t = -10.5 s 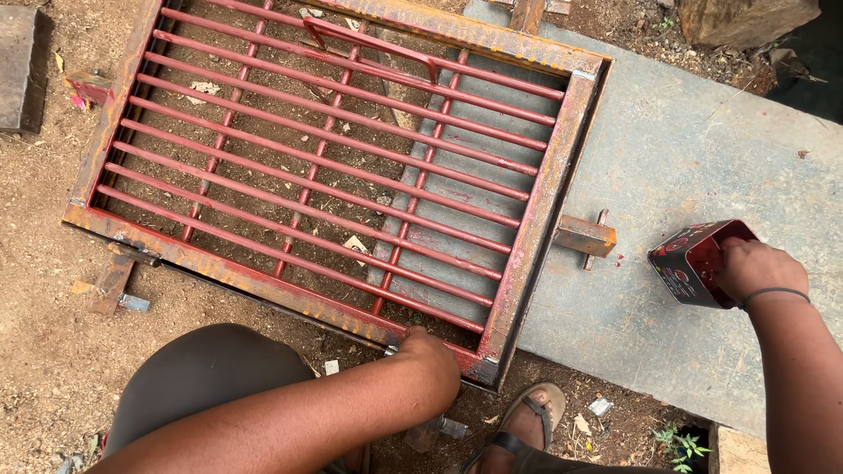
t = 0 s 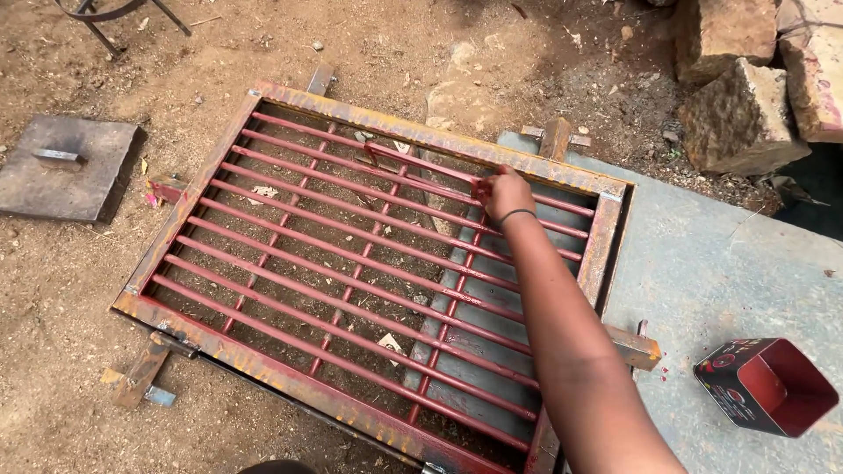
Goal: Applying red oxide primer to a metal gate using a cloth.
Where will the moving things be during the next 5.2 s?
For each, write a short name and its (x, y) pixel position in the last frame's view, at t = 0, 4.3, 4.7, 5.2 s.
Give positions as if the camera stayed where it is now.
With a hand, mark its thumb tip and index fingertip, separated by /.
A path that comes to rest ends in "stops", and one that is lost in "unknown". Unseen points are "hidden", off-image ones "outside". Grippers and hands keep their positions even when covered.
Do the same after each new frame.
red primer-soaked cloth: (482, 191) outside outside hidden
right hand: (482, 197)/(481, 189) outside/(793, 471) outside unknown

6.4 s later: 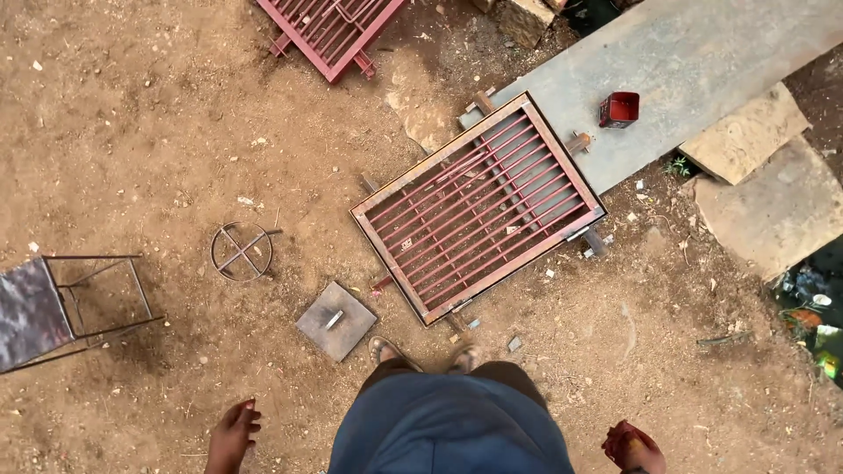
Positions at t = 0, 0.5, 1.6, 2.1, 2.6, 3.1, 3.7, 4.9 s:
red primer-soaked cloth: (619, 442) (599, 402) (463, 186) (463, 192) (462, 191) (471, 192) stops
left hand: (252, 402)/(256, 401) (292, 294)/(294, 288) (371, 266)/(369, 265) (378, 256)/(377, 254) (376, 260)/(374, 258) stops
right hand: (623, 430)/(618, 422) (602, 392)/(604, 383) (462, 194)/(470, 183) (459, 196)/(465, 196) (464, 195)/(463, 200) (469, 198)/(475, 188) (468, 203)/(474, 193) (464, 203)/(470, 199)

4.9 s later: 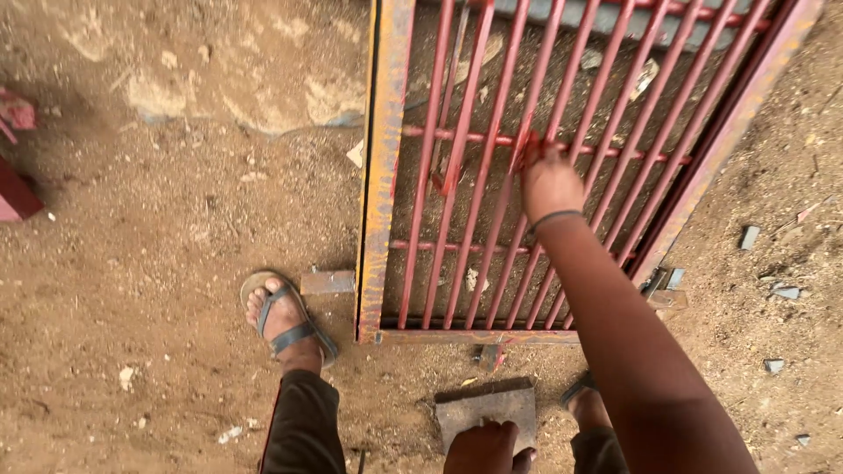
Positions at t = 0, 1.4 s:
red primer-soaked cloth: (529, 150) (545, 183)
left hand: (532, 460)/(504, 446) (513, 454)/(492, 441)
right hand: (536, 172)/(535, 148) (551, 184)/(549, 167)

